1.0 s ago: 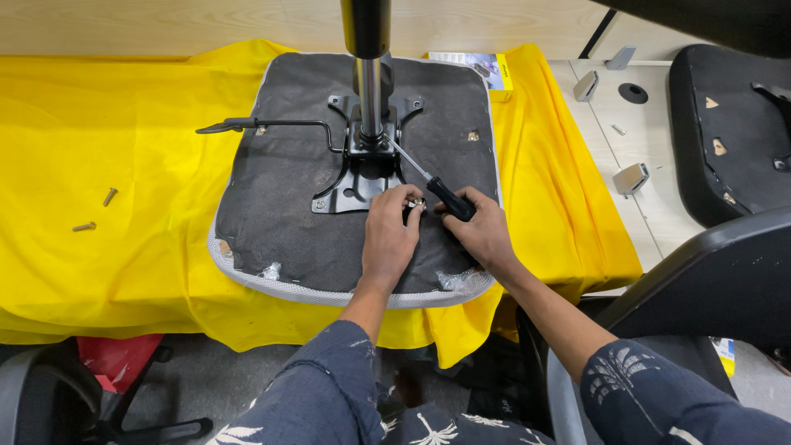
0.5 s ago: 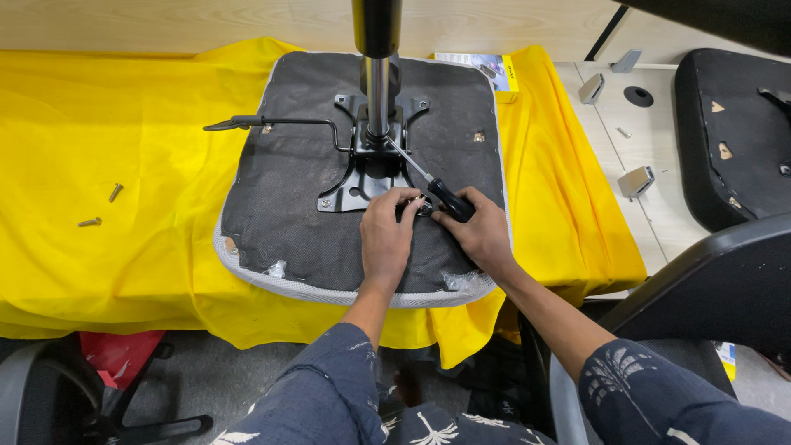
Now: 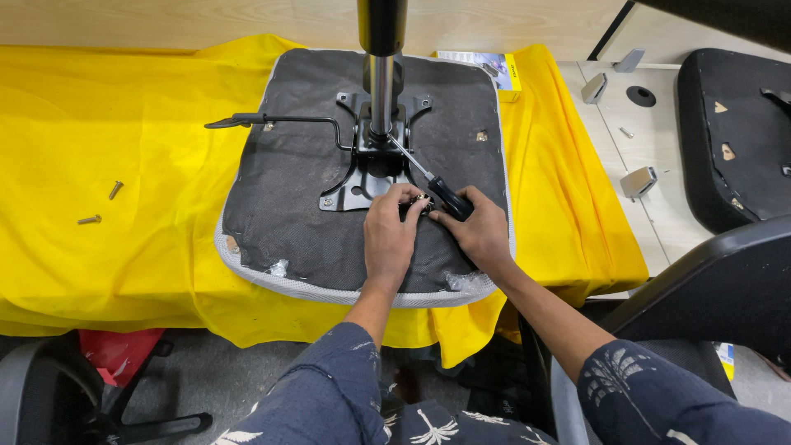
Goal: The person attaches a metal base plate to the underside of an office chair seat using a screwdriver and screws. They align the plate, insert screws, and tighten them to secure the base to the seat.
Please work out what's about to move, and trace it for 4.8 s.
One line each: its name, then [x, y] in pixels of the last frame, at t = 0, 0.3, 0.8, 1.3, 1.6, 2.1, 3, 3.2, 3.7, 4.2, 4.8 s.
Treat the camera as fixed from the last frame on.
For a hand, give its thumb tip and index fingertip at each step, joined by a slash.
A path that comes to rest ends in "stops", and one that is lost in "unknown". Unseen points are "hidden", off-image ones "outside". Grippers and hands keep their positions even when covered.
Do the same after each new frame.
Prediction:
left hand: [425, 202]/[417, 196] [424, 201]/[417, 197] [420, 199]/[415, 197] [423, 201]/[421, 196] [426, 205]/[426, 197] [430, 206]/[427, 202] [430, 207]/[422, 188] [435, 211]/[418, 184] stops
right hand: [432, 214]/[452, 203] [442, 213]/[453, 206] [455, 215]/[455, 205] stops

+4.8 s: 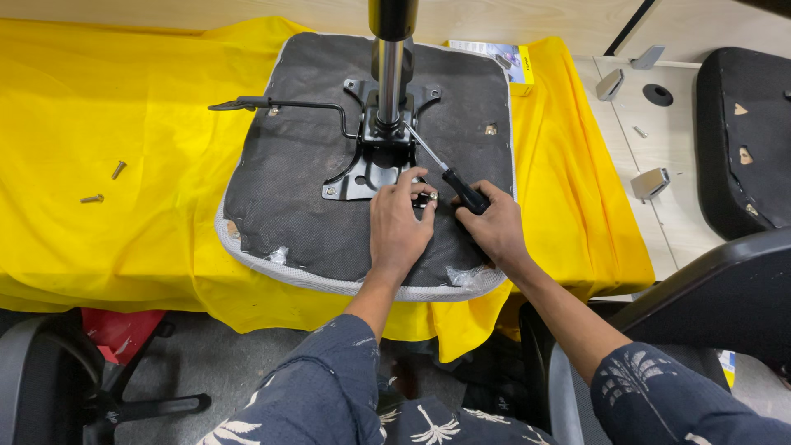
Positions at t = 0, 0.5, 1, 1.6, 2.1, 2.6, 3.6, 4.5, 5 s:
black-handled screwdriver: [450, 176] [449, 176] [448, 174] [474, 174] [504, 167] [479, 153] [475, 148] [470, 141] [459, 144]
left hand: [434, 205]/[424, 173] [432, 203]/[424, 172] [432, 201]/[422, 171] [431, 202]/[423, 173] [431, 200]/[424, 176] [433, 203]/[425, 176] [432, 198]/[427, 177] [435, 197]/[432, 187] [436, 197]/[432, 189]
right hand: [460, 211]/[460, 202] [460, 212]/[460, 201] [458, 211]/[459, 201] [479, 202]/[484, 196] [517, 161]/[533, 139] [486, 140]/[501, 120] [481, 131]/[498, 109] [476, 129]/[489, 83] [461, 130]/[472, 88]

